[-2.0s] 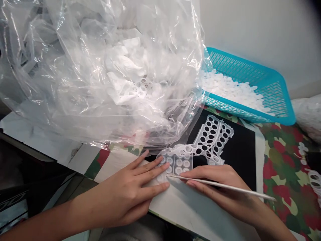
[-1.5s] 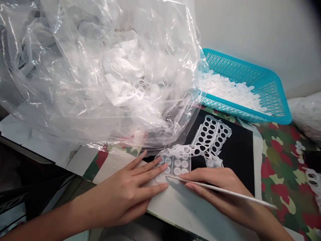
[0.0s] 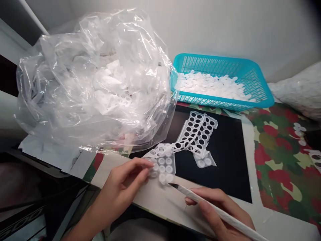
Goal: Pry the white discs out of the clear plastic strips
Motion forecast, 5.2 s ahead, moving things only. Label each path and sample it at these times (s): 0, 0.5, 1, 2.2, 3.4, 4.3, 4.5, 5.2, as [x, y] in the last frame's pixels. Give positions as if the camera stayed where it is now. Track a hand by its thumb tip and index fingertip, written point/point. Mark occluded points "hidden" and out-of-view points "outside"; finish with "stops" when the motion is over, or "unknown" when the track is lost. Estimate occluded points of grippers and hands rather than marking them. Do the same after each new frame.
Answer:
white-handled craft knife: [209, 205] [206, 214] [196, 220] [210, 214] [222, 147] hidden hidden [242, 203]
clear plastic strip with white discs: [178, 146] [178, 146] [177, 148] [175, 149] [184, 137] [191, 149] [193, 152] [182, 144]
left hand: [147, 172]/[150, 168] [152, 178]/[158, 162] [149, 184]/[159, 164] [144, 182]/[149, 161] [161, 166]/[163, 160] unknown

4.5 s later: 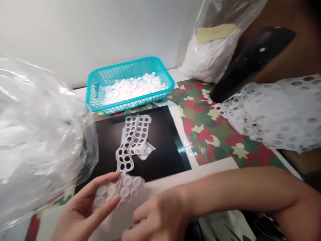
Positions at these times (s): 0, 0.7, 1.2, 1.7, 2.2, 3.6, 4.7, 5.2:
white-handled craft knife: hidden [161, 187] [157, 186] [156, 191] [154, 193] [145, 197] [148, 198] [122, 195]
clear plastic strip with white discs: [125, 162] [121, 158] [120, 156] [119, 157] [118, 154] [118, 153] [117, 151] [116, 151]
left hand: [118, 194]/[115, 176] [117, 187]/[119, 174] [118, 188]/[117, 171] [120, 193]/[117, 172] [117, 192]/[111, 168] [116, 196]/[103, 163] [115, 195]/[96, 162] [115, 196]/[96, 164]
right hand: outside [137, 183]/[128, 183] [135, 184]/[127, 184] [137, 190]/[127, 187] [138, 195]/[128, 193] [143, 199]/[128, 197] [139, 199]/[128, 197] [139, 203]/[127, 202]

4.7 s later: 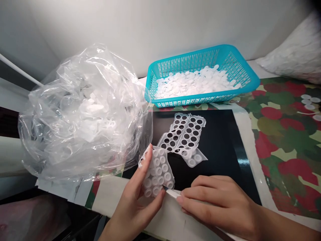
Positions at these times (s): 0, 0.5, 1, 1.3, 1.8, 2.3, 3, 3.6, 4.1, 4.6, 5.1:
white-handled craft knife: [208, 220] [174, 197] [229, 213] [221, 221] [195, 229] [160, 198] [159, 197] [158, 196] [158, 197] [157, 198] [159, 204]
clear plastic strip with white discs: [168, 146] [169, 146] [169, 147] [169, 147] [166, 147] [163, 148] stops
left hand: [161, 189]/[151, 152] [161, 191]/[152, 154] [158, 188]/[154, 155] [150, 185]/[160, 161] [151, 179]/[150, 153] [149, 182]/[148, 153] [148, 182]/[147, 154] [148, 185]/[143, 154] [148, 180]/[144, 152] [150, 184]/[145, 154] [148, 185]/[144, 156]
right hand: [194, 213]/[180, 203] [196, 219]/[179, 208] [194, 198]/[183, 192] [186, 204]/[177, 199] [174, 218]/[163, 202] [176, 212]/[162, 205] [178, 213]/[162, 206] [177, 217]/[162, 207] [179, 217]/[162, 207] [177, 219]/[162, 208] [180, 221]/[163, 214]

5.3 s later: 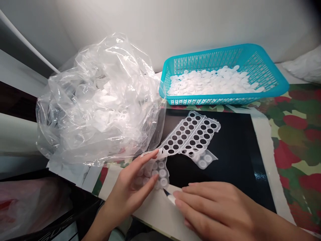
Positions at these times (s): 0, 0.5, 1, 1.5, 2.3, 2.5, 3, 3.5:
white-handled craft knife: [172, 199] [234, 201] [247, 189] [262, 176] [232, 202] [229, 194] [228, 192] [226, 194]
clear plastic strip with white discs: [172, 147] [174, 149] [176, 146] [184, 148] [189, 150] [187, 148] [185, 152] [184, 154]
left hand: [155, 176]/[157, 152] [158, 177]/[156, 153] [150, 183]/[172, 179] [175, 164]/[174, 166] [187, 142]/[197, 141] [187, 142]/[196, 140] [187, 142]/[197, 139] [187, 145]/[198, 143]
right hand: [194, 219]/[176, 209] [206, 183]/[194, 174] [203, 169]/[195, 166] [223, 158]/[212, 156] [206, 180]/[192, 169] [212, 174]/[197, 166] [219, 179]/[200, 165] [219, 180]/[198, 165]

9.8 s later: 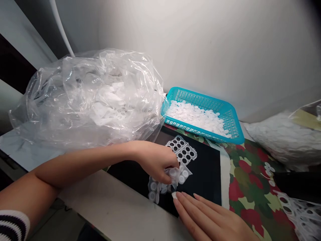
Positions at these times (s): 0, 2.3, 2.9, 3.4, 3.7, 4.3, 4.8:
white-handled craft knife: hidden [170, 199] [171, 195] [176, 195] [194, 197] [237, 203] [236, 208]
clear plastic strip with white discs: [174, 171] [173, 172] [174, 173] [176, 172] [175, 166] [175, 162] [178, 163]
left hand: [170, 180]/[165, 180] [167, 182]/[163, 178] [167, 183]/[165, 182] [174, 186]/[168, 182] [167, 188]/[163, 183] [173, 168]/[167, 163] [176, 169]/[171, 167]

